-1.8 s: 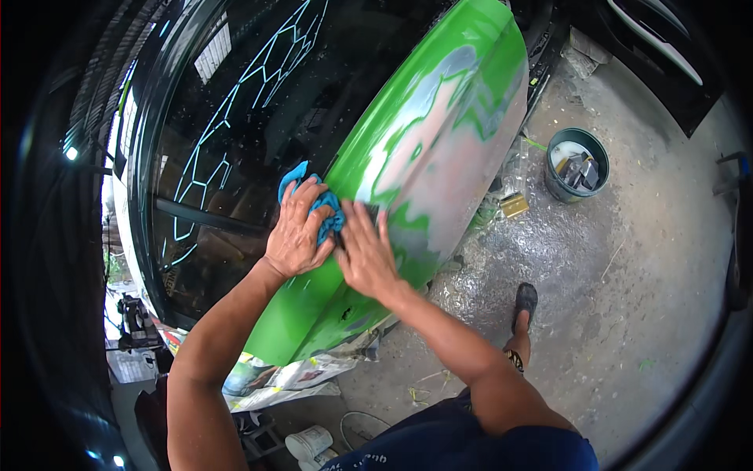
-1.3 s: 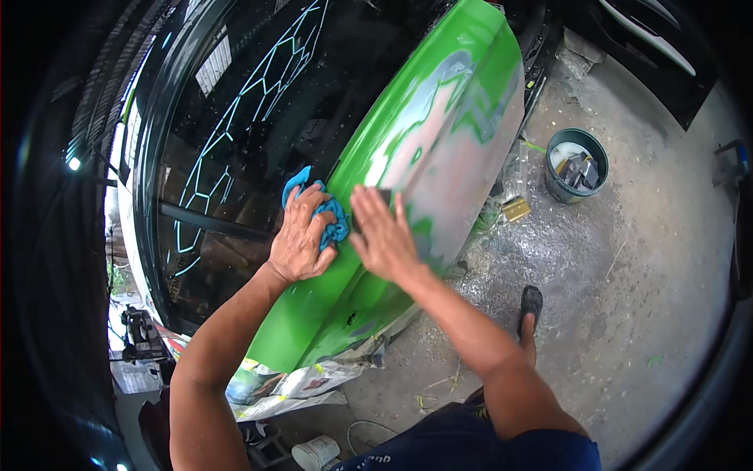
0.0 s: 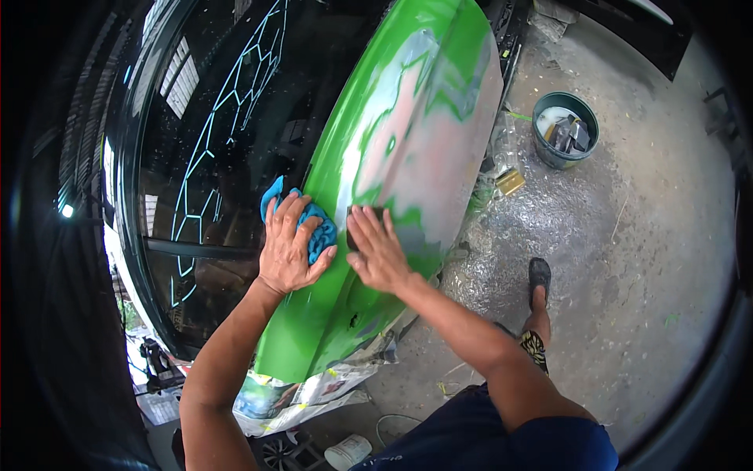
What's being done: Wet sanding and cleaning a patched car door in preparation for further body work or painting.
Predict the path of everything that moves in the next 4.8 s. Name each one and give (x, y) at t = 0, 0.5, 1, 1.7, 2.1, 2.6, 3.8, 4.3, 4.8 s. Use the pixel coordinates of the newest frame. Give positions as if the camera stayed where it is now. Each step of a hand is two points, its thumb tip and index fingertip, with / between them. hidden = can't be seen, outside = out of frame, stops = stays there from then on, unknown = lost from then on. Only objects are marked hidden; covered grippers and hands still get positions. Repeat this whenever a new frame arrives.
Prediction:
blue cloth: (302, 219) (297, 223) (302, 221) (309, 216) (303, 220) (303, 224) (303, 225) (287, 232) (307, 221)
dark gray sandpaper: (366, 225) (387, 203) (414, 156) (394, 243) (399, 241) (409, 263) (455, 231) (403, 278) (449, 254)
left hand: (332, 248)/(318, 218) (322, 249)/(310, 221) (329, 250)/(317, 220) (335, 243)/(324, 212) (329, 248)/(319, 216) (325, 248)/(316, 221) (322, 247)/(314, 216) (303, 251)/(296, 220) (326, 242)/(317, 210)
right hand: (348, 258)/(348, 218) (366, 221)/(384, 183) (395, 173)/(418, 137) (377, 265)/(392, 228) (382, 253)/(406, 222) (395, 266)/(418, 244) (449, 226)/(457, 230) (401, 267)/(419, 262) (448, 242)/(455, 244)

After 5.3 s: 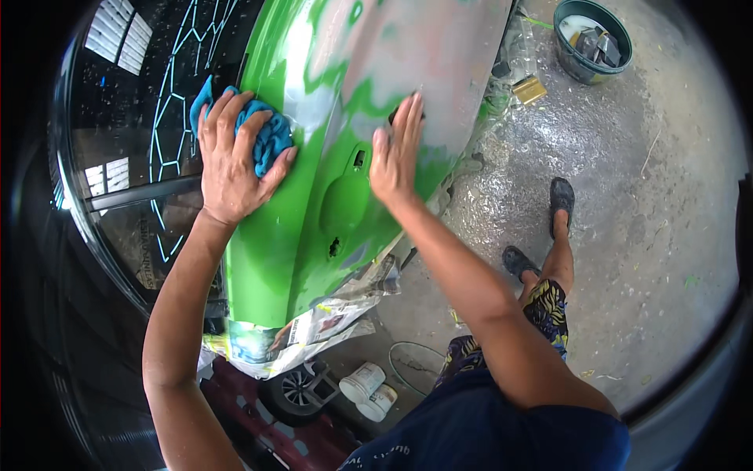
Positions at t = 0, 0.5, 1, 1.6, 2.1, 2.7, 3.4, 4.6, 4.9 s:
dark gray sandpaper: (401, 118) (364, 193) (366, 191) (370, 209) (419, 201) (385, 181) (389, 173) (385, 211) (464, 165)
left hand: (288, 148)/(268, 111) (287, 149)/(265, 111) (289, 147)/(268, 110) (283, 148)/(276, 139) (288, 140)/(274, 130) (283, 144)/(268, 135) (285, 147)/(269, 136) (297, 140)/(281, 104) (289, 135)/(280, 110)
right hand: (371, 156)/(401, 122) (347, 210)/(368, 171) (346, 207)/(370, 168) (352, 228)/(371, 194) (424, 191)/(420, 184) (367, 183)/(379, 176) (370, 172)/(380, 169) (366, 226)/(382, 190) (472, 157)/(467, 154)

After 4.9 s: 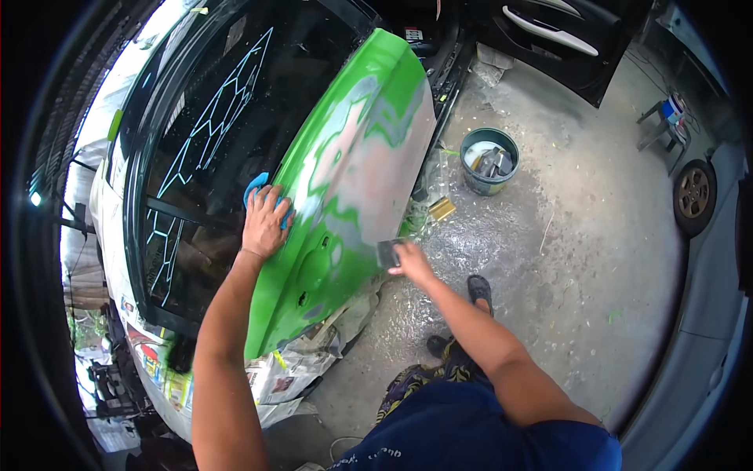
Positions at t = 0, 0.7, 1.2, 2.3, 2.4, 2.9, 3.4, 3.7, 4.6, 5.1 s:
blue cloth: (268, 200) (465, 170) (487, 172) (476, 150) (463, 129) (328, 127) (322, 188) (319, 183) (317, 193) (322, 187)
dark gray sandpaper: (391, 253) (500, 170) (492, 166) (501, 149) (492, 140) hidden hidden hidden hidden hidden
left hand: (288, 217)/(287, 200) (464, 158)/(462, 164) (492, 165)/(483, 168) (480, 143)/(475, 147) (472, 131)/(464, 126) (335, 140)/(338, 112) (318, 201)/(327, 172) (318, 195)/(332, 167) (312, 207)/(326, 181) (315, 198)/(329, 176)
right hand: (395, 247)/(392, 247) (505, 165)/(504, 162) (496, 167)/(496, 168) (506, 145)/(499, 146) (498, 136)/(490, 133) (358, 66)/(369, 54) (330, 120)/(341, 97) (353, 79)/(368, 65) (358, 75)/(372, 60) (371, 60)/(383, 48)

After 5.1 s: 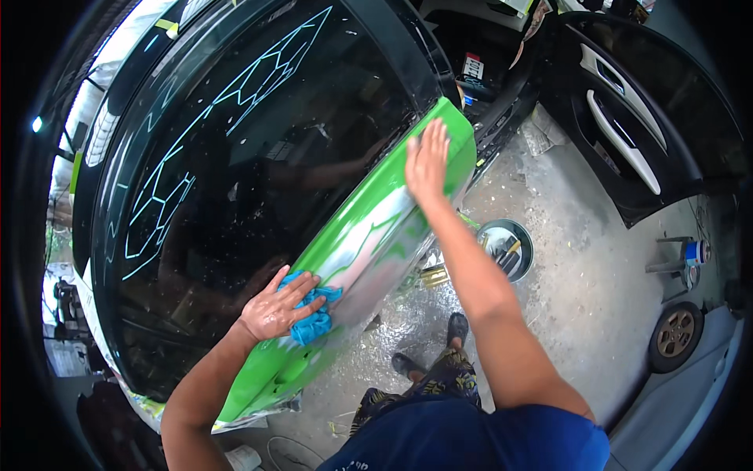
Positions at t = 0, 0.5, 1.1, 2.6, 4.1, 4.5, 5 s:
dark gray sandpaper: hidden (389, 191) (430, 155) (472, 105) (444, 122) stops
left hand: (302, 320)/(321, 302) (300, 314)/(321, 297) (308, 312)/(326, 295) (308, 314)/(324, 297) (320, 326)/(313, 291) stops
right hand: (412, 138)/(434, 120) (395, 185)/(409, 157) (421, 170)/(428, 146) (473, 103)/(473, 97) (466, 126)/(442, 109) (459, 131)/(435, 113) (458, 128)/(438, 108)

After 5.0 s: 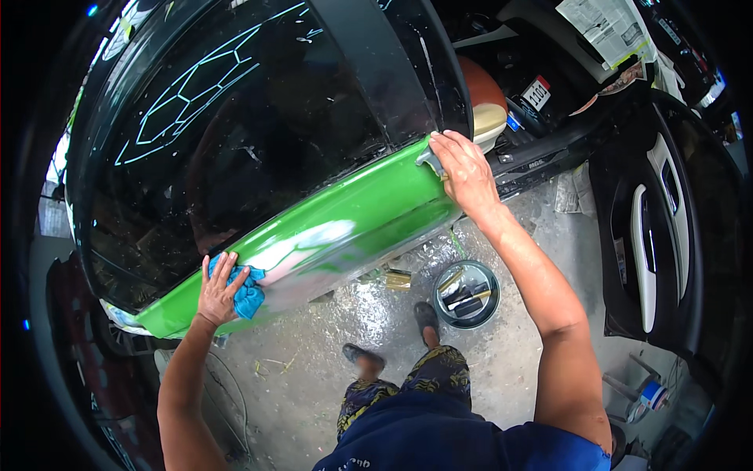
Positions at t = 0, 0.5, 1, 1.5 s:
blue cloth: (244, 290) (247, 283) (256, 278) (223, 279)
dark gray sandpaper: (432, 159) (385, 188) (334, 199) (270, 240)
left hand: (246, 298)/(246, 269) (253, 295)/(252, 264) (262, 286)/(259, 258) (225, 289)/(225, 269)
right hand: (453, 170)/(436, 141) (407, 191)/(384, 167) (350, 212)/(335, 185) (287, 240)/(264, 227)

